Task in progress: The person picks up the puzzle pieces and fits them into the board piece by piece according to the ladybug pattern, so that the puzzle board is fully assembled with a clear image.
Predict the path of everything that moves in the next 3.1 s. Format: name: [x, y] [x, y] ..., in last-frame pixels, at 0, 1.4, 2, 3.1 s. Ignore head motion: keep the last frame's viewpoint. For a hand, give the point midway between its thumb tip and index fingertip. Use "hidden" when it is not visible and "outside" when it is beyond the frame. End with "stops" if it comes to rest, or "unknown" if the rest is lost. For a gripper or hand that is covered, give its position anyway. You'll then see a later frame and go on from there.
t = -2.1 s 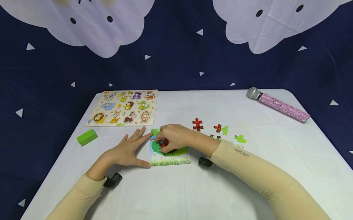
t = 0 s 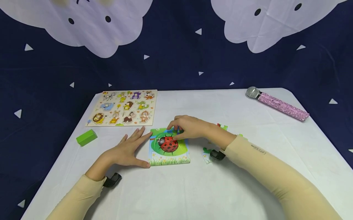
red spotted puzzle piece: hidden [197, 124] [197, 124] [180, 132]
right hand: [170, 136] [198, 125] [198, 125] [183, 132]

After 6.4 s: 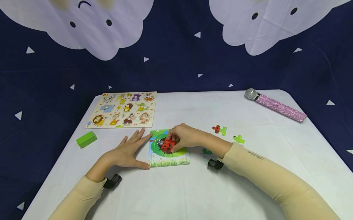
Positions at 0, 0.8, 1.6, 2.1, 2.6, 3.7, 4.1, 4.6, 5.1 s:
red and green puzzle piece: [220, 130] [220, 130] [220, 130] [220, 129] [220, 129] [220, 129] [215, 129] [202, 130] [191, 135]
right hand: [170, 148] [182, 138] [207, 130] [214, 131] [215, 132] [220, 131] [216, 131] [204, 132] [192, 137]

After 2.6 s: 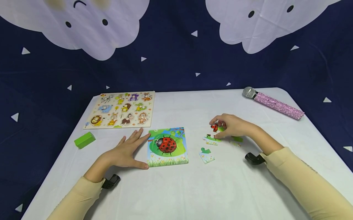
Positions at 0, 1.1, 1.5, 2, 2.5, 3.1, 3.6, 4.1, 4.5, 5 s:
red and green puzzle piece: [218, 128] [218, 128] [213, 128] [200, 129] [189, 134] [181, 141] stops
right hand: [213, 131] [218, 130] [214, 130] [202, 131] [190, 137] [181, 144] stops

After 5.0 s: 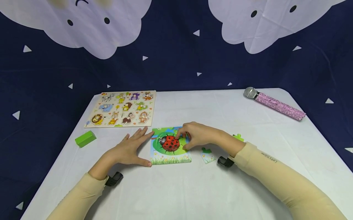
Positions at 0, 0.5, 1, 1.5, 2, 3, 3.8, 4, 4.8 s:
pale blue and green corner puzzle piece: [208, 156] [208, 156] [208, 156] [208, 156] [208, 156] [207, 155] [208, 156] [209, 156] [192, 152]
right hand: [181, 145] [181, 145] [181, 146] [180, 146] [189, 143] [205, 156] [208, 157] [208, 157] [194, 153]

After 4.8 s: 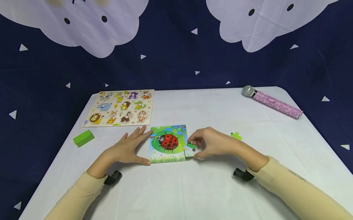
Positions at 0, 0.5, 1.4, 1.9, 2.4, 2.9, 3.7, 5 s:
pale blue and green corner puzzle piece: [190, 150] [172, 151] [158, 152] [157, 153] stops
right hand: [192, 151] [175, 152] [161, 153] [159, 155] [159, 155] [159, 155] [159, 156] [189, 140]

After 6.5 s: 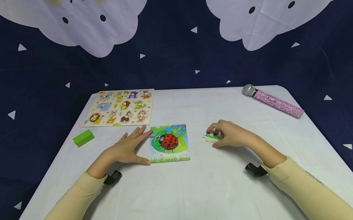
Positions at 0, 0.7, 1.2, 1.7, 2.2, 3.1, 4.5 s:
ladybug legs and grass puzzle piece: [212, 137] [211, 138] [197, 139] [181, 146] [171, 151] [168, 153] [169, 154]
right hand: [211, 140] [211, 140] [198, 141] [182, 147] [173, 153] [170, 155] [170, 155]

